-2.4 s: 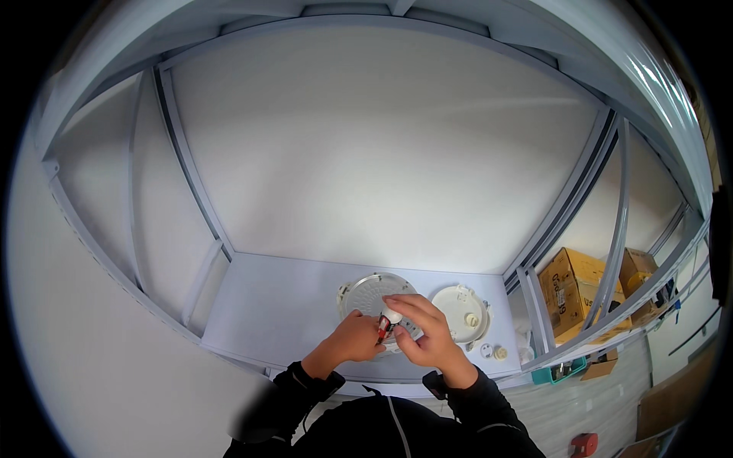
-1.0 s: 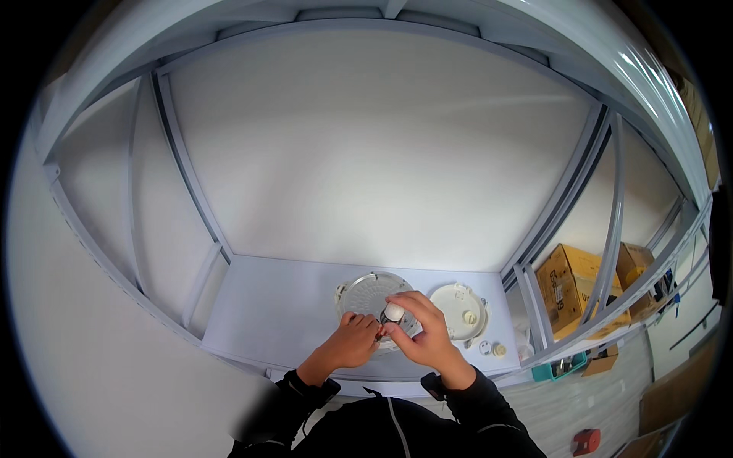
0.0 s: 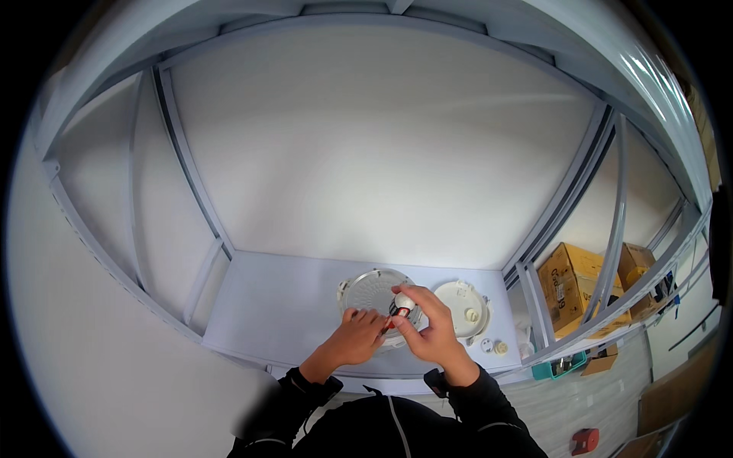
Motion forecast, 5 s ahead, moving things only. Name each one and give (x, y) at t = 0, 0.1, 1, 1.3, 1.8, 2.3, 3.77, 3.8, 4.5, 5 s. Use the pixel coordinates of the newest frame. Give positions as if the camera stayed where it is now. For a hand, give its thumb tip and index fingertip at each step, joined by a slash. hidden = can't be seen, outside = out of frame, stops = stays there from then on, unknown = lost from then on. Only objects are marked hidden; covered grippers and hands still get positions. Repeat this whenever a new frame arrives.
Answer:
red, white and black screwdriver: (400, 308) (406, 306) (446, 295) (428, 304) (428, 308) (436, 300) (389, 323) (389, 323) (367, 321) (377, 315)
left hand: (381, 338)/(383, 326) (382, 336)/(384, 325) (377, 335)/(356, 291) (377, 344)/(348, 290) (378, 343)/(345, 291) (366, 343)/(357, 301) (368, 344)/(365, 338) (368, 345)/(365, 338) (370, 338)/(365, 335) (379, 343)/(374, 336)
right hand: (396, 316)/(399, 285) (404, 312)/(409, 280) (427, 294)/(436, 282) (415, 303)/(422, 293) (412, 308)/(420, 292) (425, 305)/(433, 278) (376, 331)/(387, 294) (376, 332)/(386, 294) (362, 330)/(359, 304) (374, 326)/(373, 299)

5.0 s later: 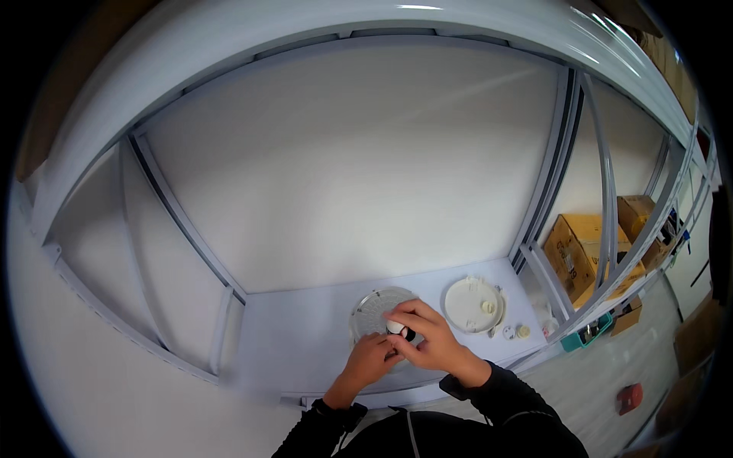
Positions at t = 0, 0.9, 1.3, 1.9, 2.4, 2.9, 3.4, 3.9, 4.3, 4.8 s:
red, white and black screwdriver: (394, 330) (411, 330) (409, 325) (409, 327) (410, 330) (413, 328) stops
left hand: (403, 356)/(396, 350) (413, 351)/(406, 344) stops
right hand: (393, 341)/(386, 317) (418, 338)/(408, 316) (416, 332)/(406, 312) (414, 330)/(403, 313) (415, 334)/(406, 311) (417, 335)/(407, 311) (419, 333)/(411, 310) (418, 330)/(411, 308) (415, 332)/(413, 309) (412, 330)/(409, 305)

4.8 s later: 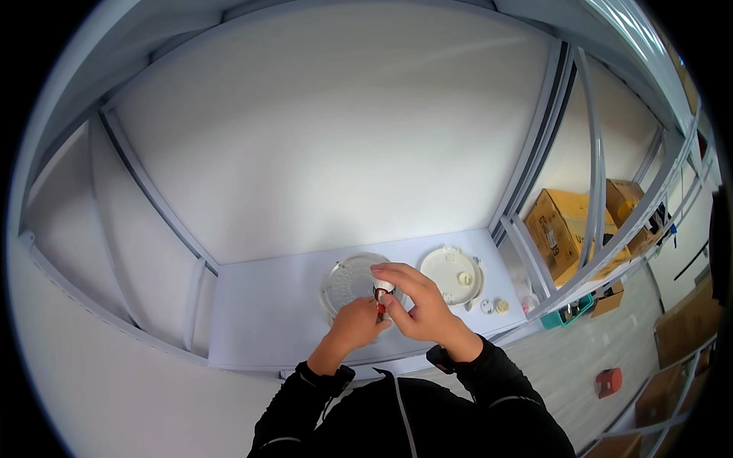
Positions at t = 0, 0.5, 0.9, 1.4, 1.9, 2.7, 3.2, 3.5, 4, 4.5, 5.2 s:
red, white and black screwdriver: (383, 294) (381, 290) (385, 286) (386, 284) (387, 284) (387, 281) (398, 268) (430, 251) (417, 277) (411, 284) (388, 293)
round metal inner lid with hole: (362, 287) (362, 287) (362, 287) (362, 287) (362, 287) (362, 287) (362, 287) (362, 287) (362, 291) (360, 287) (332, 292)
left hand: (389, 321)/(379, 314) (389, 321)/(379, 316) (392, 323)/(379, 315) (396, 325)/(382, 313) (398, 324)/(383, 313) (403, 322)/(386, 309) (398, 322)/(379, 314) (393, 316)/(379, 311) (332, 302)/(316, 292) (335, 302)/(316, 291) (300, 305)/(282, 293)
right hand: (379, 302)/(376, 275) (372, 305)/(368, 271) (372, 298)/(372, 259) (375, 294)/(373, 253) (377, 294)/(375, 249) (382, 288)/(378, 252) (397, 276)/(402, 243) (426, 259)/(430, 235) (401, 277)/(409, 271) (395, 286)/(402, 273) (371, 297)/(371, 284)

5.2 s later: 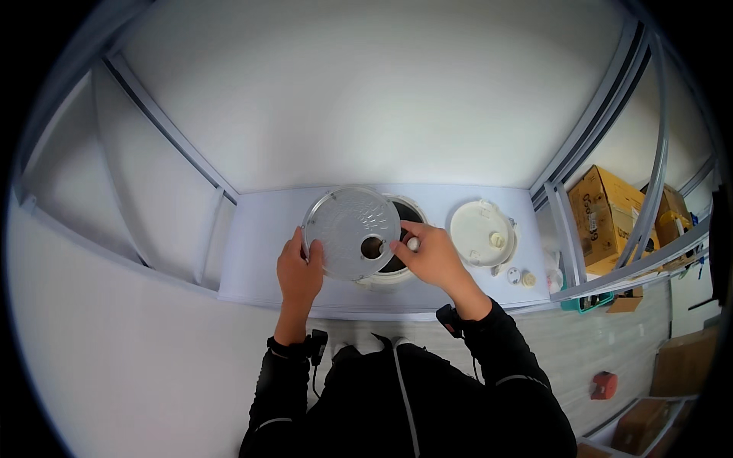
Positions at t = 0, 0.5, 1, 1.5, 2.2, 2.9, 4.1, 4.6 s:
red, white and black screwdriver: (412, 244) (335, 259) (318, 275) (339, 283) (339, 286) (400, 231) (472, 212) (478, 254)
round metal inner lid with hole: (352, 234) (288, 235) (283, 261) (306, 270) stops
white rice cooker body: (392, 243) (392, 243) (392, 243) (392, 243) (392, 243) (385, 239) (395, 234) (363, 229)
left hand: (316, 243)/(298, 229) (259, 242)/(256, 227) (265, 267)/(257, 253) (287, 277)/(278, 262) (327, 268)/(316, 235) (385, 282)/(356, 242) (397, 286)/(395, 259) (392, 270)/(381, 246)
right hand: (393, 245)/(396, 230) (318, 261)/(332, 238) (304, 283)/(317, 267) (332, 287)/(340, 282) (329, 293)/(326, 247) (390, 240)/(394, 220) (474, 215)/(490, 193) (473, 264)/(503, 249)

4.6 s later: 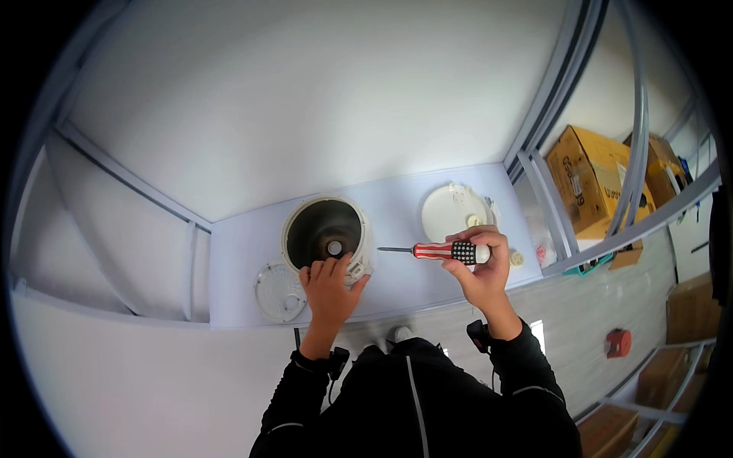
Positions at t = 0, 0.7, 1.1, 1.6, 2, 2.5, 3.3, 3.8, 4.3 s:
red, white and black screwdriver: (444, 251) (391, 321) (390, 324) (390, 315) (390, 314) (390, 315) (382, 319) stops
left hand: (365, 278)/(348, 255) (382, 308)/(391, 308) (386, 314)/(391, 308) (386, 307)/(388, 304) (387, 306)/(388, 304) (385, 303)/(386, 304) (387, 303)/(386, 311) (380, 308)/(384, 308) (382, 311)/(384, 300)
right hand: (442, 262)/(472, 242) (387, 335)/(410, 327) (390, 338)/(395, 325) (395, 324)/(395, 314) (397, 322)/(395, 313) (388, 329)/(400, 313) (380, 337)/(387, 316) (378, 335)/(390, 319) (389, 330)/(391, 316)

